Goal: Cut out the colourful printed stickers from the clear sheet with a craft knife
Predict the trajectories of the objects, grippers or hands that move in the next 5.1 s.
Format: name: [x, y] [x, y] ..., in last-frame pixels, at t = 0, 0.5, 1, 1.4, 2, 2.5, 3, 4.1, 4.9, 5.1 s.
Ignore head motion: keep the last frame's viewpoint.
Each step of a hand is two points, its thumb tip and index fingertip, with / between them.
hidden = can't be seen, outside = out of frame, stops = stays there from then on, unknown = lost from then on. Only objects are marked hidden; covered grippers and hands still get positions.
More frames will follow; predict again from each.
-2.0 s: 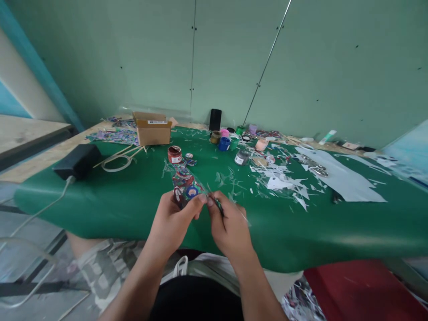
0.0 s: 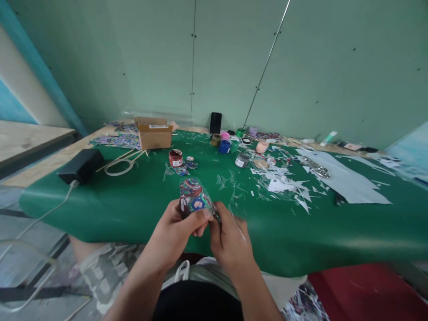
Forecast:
colourful printed clear sticker sheet: [193, 197] [194, 198] [192, 197] [198, 200] [195, 198] [195, 199] [199, 201] [206, 207] [208, 209] [206, 205]
left hand: [211, 211]/[198, 229] [212, 209]/[200, 232] [208, 206]/[198, 235] [216, 211]/[202, 242] [208, 205]/[202, 240] [210, 207]/[208, 232] [211, 210]/[202, 250] [211, 211]/[202, 257] [208, 206]/[191, 240] [204, 203]/[198, 223]
right hand: [216, 215]/[204, 212] [216, 214]/[203, 213] [212, 215]/[200, 214] [212, 215]/[203, 216] [211, 215]/[200, 218] [210, 216]/[201, 222] [213, 217]/[202, 213] [210, 220]/[201, 213] [214, 220]/[204, 214] [214, 220]/[202, 211]

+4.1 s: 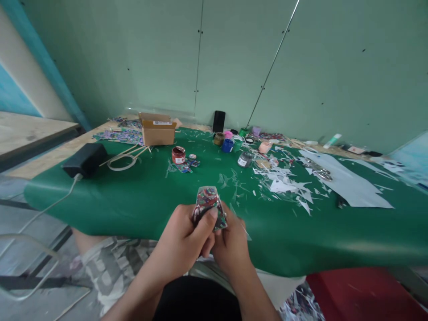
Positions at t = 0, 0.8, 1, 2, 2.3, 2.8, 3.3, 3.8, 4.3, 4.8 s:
colourful printed clear sticker sheet: [209, 204] [212, 206] [210, 202] [211, 210] [213, 212] [214, 227] [219, 224] [226, 227] [224, 226] [211, 207]
green-handled craft knife: hidden hidden [222, 214] hidden hidden hidden [221, 203] [225, 202] [237, 199] [228, 210]
left hand: [215, 208]/[205, 253] [211, 203]/[194, 236] [208, 200]/[201, 219] [215, 205]/[209, 220] [217, 207]/[210, 223] [214, 208]/[208, 228] [221, 207]/[209, 230] [224, 210]/[218, 234] [237, 218]/[226, 227] [222, 204]/[212, 213]
right hand: [213, 217]/[204, 210] [216, 217]/[207, 211] [217, 218]/[204, 208] [214, 217]/[203, 213] [212, 215]/[205, 213] [209, 223]/[204, 224] [207, 223]/[200, 215] [205, 220]/[202, 216] [228, 200]/[220, 213] [219, 206]/[212, 213]

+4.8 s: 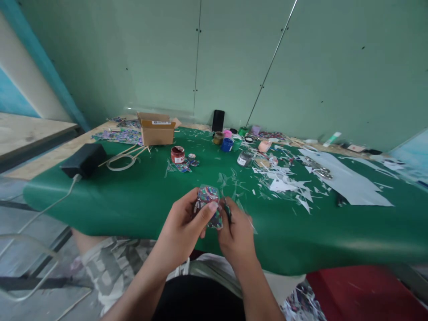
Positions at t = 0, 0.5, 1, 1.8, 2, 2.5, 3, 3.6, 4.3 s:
colourful printed clear sticker sheet: [209, 206] [209, 208] [213, 221] [212, 219] [211, 216] [211, 218] [208, 221] [208, 216] [207, 215]
left hand: [221, 203]/[210, 212] [220, 202]/[211, 213] [224, 213]/[210, 222] [215, 204]/[207, 221] [215, 201]/[207, 217] [214, 204]/[204, 221] [215, 206]/[207, 224] [211, 200]/[204, 218] [209, 201]/[203, 219]
right hand: [218, 206]/[211, 213] [216, 213]/[208, 214] [211, 217]/[204, 215] [211, 218]/[203, 209] [212, 219]/[202, 207] [208, 217]/[202, 210] [207, 213]/[203, 212] [211, 220]/[200, 208] [211, 220]/[200, 205]

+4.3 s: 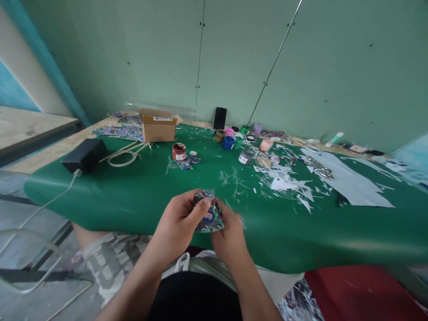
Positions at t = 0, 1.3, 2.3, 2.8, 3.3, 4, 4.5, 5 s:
left hand: [211, 198]/[204, 216] [227, 210]/[217, 224] [211, 195]/[203, 216] [217, 198]/[211, 218] [224, 204]/[213, 222] [224, 211]/[215, 227] [224, 209]/[214, 226] [221, 214]/[212, 229]
right hand: [212, 218]/[201, 203] [212, 203]/[208, 202] [216, 204]/[217, 219] [215, 206]/[210, 218] [219, 204]/[216, 216] [216, 213]/[217, 226] [215, 212]/[218, 226] [218, 210]/[213, 218]

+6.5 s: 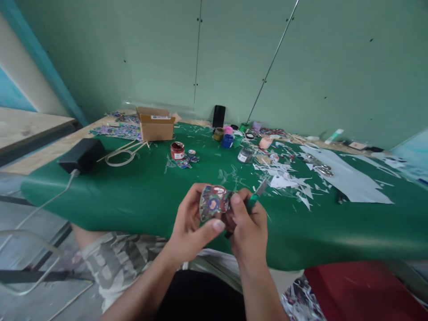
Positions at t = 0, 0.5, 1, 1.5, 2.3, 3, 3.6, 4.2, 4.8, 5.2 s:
colourful printed clear sticker sheet: [214, 202] [185, 198] [188, 199] [197, 203] [202, 203] [205, 195] [201, 191] [193, 184] [208, 191] [212, 195]
green-handled craft knife: [255, 197] [229, 210] [216, 212] [222, 208] [242, 192] [234, 196] [228, 197] [234, 191] [239, 187] [254, 191]
left hand: [224, 217]/[218, 197] [208, 188]/[201, 214] [209, 190]/[205, 212] [221, 196]/[204, 226] [223, 203]/[216, 224] [212, 187]/[205, 210] [204, 180]/[196, 208] [197, 187]/[198, 204] [217, 191]/[213, 199] [218, 193]/[215, 202]
right hand: [234, 193]/[237, 211] [219, 208]/[212, 214] [212, 209]/[203, 209] [216, 205]/[208, 205] [226, 191]/[214, 199] [216, 201]/[220, 213] [212, 200]/[215, 212] [220, 189]/[216, 197] [221, 188]/[224, 206] [237, 192]/[231, 208]

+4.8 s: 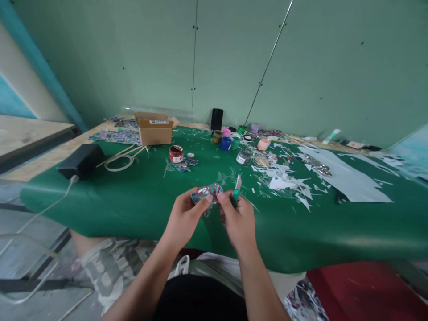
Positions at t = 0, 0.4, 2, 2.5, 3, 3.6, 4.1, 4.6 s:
colourful printed clear sticker sheet: [207, 194] [210, 198] hidden [176, 167] stops
green-handled craft knife: [237, 190] [251, 193] [224, 199] [220, 192] hidden hidden [251, 187] hidden
left hand: [215, 194]/[211, 202] [216, 196]/[213, 205] [194, 177]/[196, 170] [219, 185]/[223, 186] [212, 162]/[213, 160] [214, 166]/[213, 165] [214, 164]/[212, 164] [205, 153]/[206, 164]
right hand: [219, 191]/[223, 209] [235, 194]/[230, 210] [214, 195]/[216, 198] [216, 192]/[217, 195] [243, 171]/[241, 169] [225, 162]/[221, 162] [222, 165]/[221, 168] [239, 161]/[232, 158]

